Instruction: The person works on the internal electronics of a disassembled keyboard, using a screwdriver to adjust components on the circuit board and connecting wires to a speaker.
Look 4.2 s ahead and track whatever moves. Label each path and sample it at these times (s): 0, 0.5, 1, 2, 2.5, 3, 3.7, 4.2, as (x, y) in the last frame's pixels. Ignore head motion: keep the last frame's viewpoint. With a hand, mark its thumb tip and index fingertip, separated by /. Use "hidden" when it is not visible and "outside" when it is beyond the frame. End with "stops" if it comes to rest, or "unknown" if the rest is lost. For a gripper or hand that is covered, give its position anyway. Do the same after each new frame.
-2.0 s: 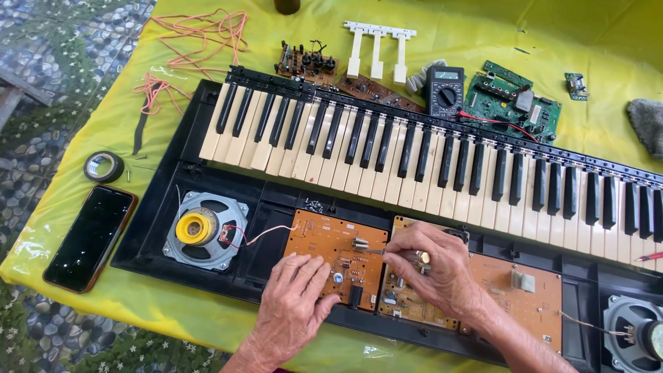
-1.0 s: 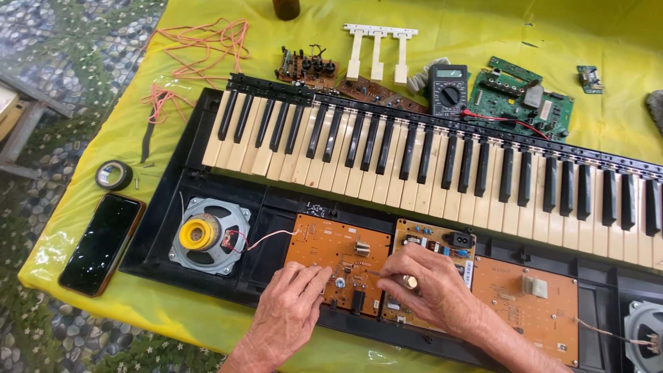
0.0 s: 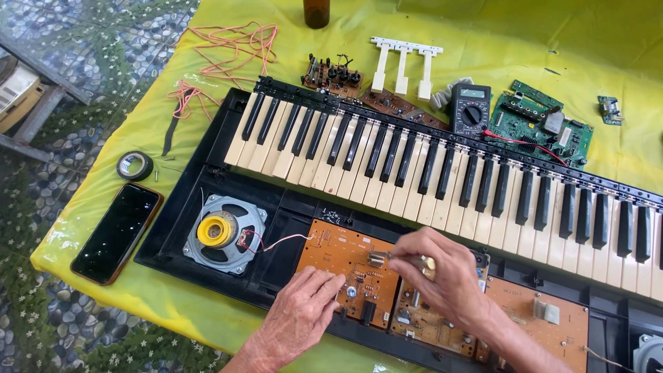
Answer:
screwdriver with brass-capped handle: (414, 261) (384, 231) (383, 221) (358, 224) (359, 230) (343, 217) (334, 234) (334, 226)
right hand: (389, 263)/(395, 256) (361, 232)/(369, 225) (359, 222)/(367, 219) (342, 226)/(347, 223) (344, 232)/(350, 226) (328, 219)/(334, 217) (321, 233)/(329, 229) (319, 227)/(328, 220)

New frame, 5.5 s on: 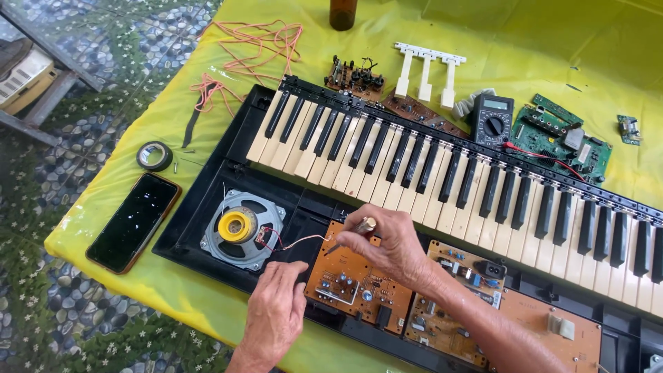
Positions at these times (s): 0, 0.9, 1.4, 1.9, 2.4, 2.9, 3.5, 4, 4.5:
screwdriver with brass-capped handle: (357, 231) (333, 247) (280, 258) (277, 262) (279, 263) (299, 235) (394, 234) (403, 231) (396, 242)
left hand: (300, 283)/(305, 266) (303, 288)/(309, 269) (302, 291)/(303, 263) (307, 290)/(309, 285) (320, 297)/(333, 287) (316, 294)/(327, 293) stops
right hand: (337, 237)/(346, 231) (308, 263)/(329, 246) (273, 271)/(290, 249) (273, 268)/(286, 251) (277, 268)/(285, 249) (278, 229)/(299, 235) (365, 236)/(381, 229) (376, 236)/(389, 227) (375, 247)/(384, 243)

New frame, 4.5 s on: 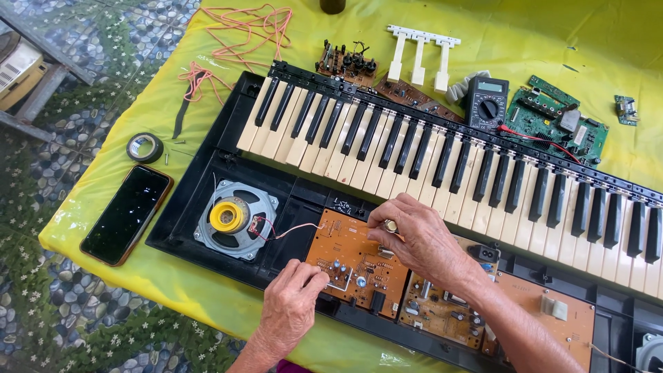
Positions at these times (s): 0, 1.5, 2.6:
screwdriver with brass-capped handle: (387, 227) (320, 286) (307, 281)
left hand: (314, 277)/(324, 277) (285, 285)/(295, 276) (291, 283)/(297, 278)
right hand: (367, 232)/(376, 228) (297, 299)/(303, 291) (283, 296)/(293, 278)

